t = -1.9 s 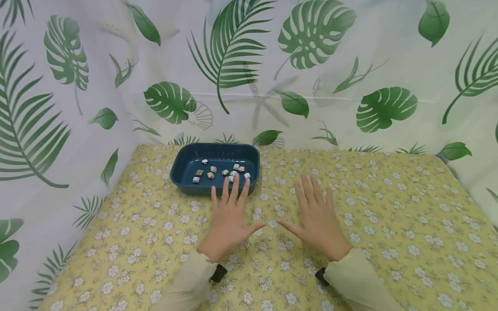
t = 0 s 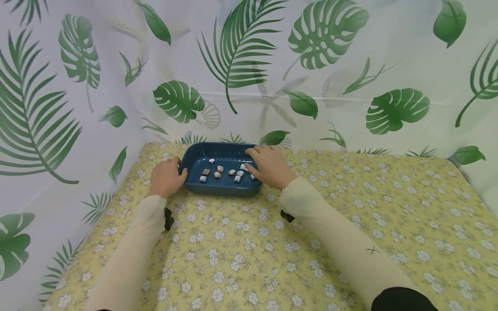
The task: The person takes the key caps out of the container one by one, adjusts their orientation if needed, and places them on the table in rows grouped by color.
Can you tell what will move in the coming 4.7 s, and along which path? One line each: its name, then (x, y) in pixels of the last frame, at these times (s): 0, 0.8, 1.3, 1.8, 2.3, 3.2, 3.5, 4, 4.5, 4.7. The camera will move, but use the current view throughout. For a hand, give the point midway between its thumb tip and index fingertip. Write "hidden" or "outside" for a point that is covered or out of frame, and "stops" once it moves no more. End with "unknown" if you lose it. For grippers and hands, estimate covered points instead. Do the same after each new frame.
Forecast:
dark blue plastic container: (222, 168) (224, 170) (224, 174) (227, 185) stops
beige key cap: (248, 179) (248, 179) (248, 179) (248, 179) (248, 179) (244, 190) (244, 189) hidden hidden hidden
left hand: (196, 167) (195, 169) (195, 175) (194, 185) (199, 172) stops
right hand: (253, 159) (257, 156) (269, 157) (272, 166) (269, 166) (259, 181) stops

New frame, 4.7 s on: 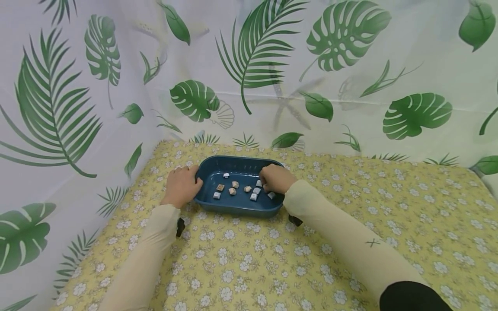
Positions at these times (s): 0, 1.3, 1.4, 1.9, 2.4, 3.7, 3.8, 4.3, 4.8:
beige key cap: hidden (285, 165) (289, 164) (315, 165) (340, 170) (333, 197) stops
right hand: (270, 185) (287, 166) (290, 165) (314, 167) (336, 171) (331, 196) (331, 196) (332, 193) (346, 178)

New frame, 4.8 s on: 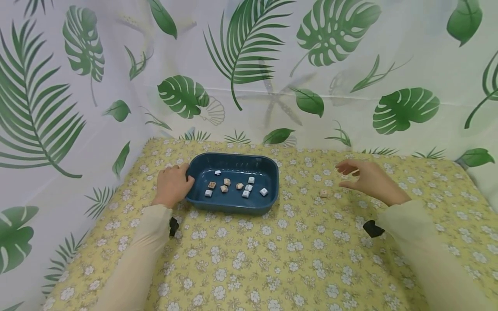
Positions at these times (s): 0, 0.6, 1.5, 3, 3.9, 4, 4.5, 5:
beige key cap: (227, 181) (227, 181) (227, 181) (226, 181) (225, 177) (226, 175) (239, 158) (265, 154)
right hand: (337, 174) (303, 155) (246, 166) (232, 180) (234, 177) (235, 175) (244, 161) (268, 156)

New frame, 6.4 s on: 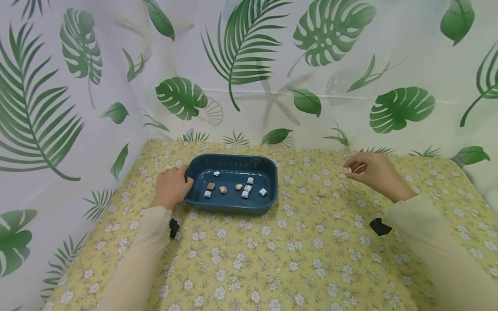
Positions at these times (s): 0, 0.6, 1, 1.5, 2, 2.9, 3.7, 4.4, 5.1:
beige key cap: (347, 171) (343, 187) (335, 193) (330, 193) stops
right hand: (345, 171) (340, 187) (334, 192) (329, 192) (329, 192) (330, 192) (330, 192) (330, 192) (344, 176)

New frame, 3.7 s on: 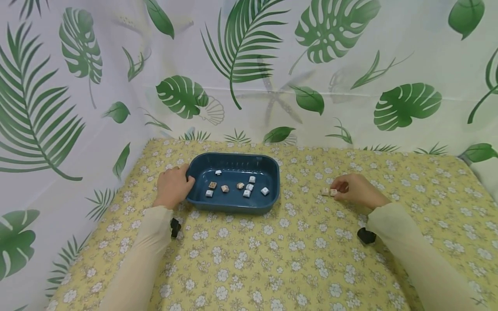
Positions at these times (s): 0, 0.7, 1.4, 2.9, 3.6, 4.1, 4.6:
beige key cap: (240, 185) (240, 185) (240, 185) (240, 185) (240, 185) (235, 181) (230, 177)
right hand: (333, 191) (333, 191) (347, 175) (234, 161) (243, 180) (246, 183) (238, 177)

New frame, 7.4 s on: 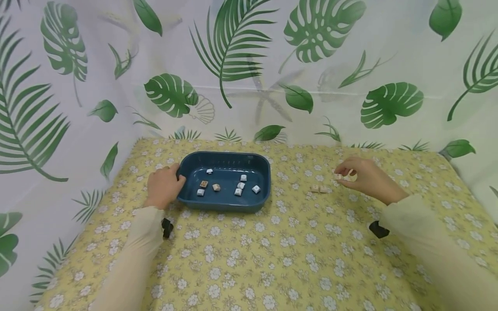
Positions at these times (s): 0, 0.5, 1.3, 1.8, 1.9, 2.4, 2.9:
beige key cap: (338, 176) (338, 185) (332, 189) stops
right hand: (337, 177) (337, 184) (331, 188) (331, 188) (331, 188) (340, 183) (348, 168)

